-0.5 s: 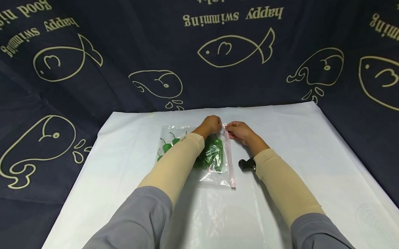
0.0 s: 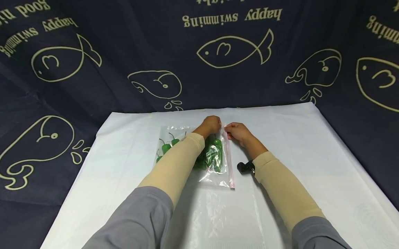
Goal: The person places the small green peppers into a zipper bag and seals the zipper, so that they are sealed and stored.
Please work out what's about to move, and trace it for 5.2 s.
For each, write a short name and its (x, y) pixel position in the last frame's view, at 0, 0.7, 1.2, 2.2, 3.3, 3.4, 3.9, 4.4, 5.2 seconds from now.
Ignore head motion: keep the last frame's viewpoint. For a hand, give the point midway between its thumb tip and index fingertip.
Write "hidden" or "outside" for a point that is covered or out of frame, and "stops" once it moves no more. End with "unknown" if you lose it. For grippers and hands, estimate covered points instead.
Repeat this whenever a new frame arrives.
left hand: (220, 126) (219, 122) (219, 121) (216, 120) stops
right hand: (225, 129) (225, 131) (226, 136) (226, 144) (227, 152) (227, 153) (228, 158) (230, 163) (232, 170)

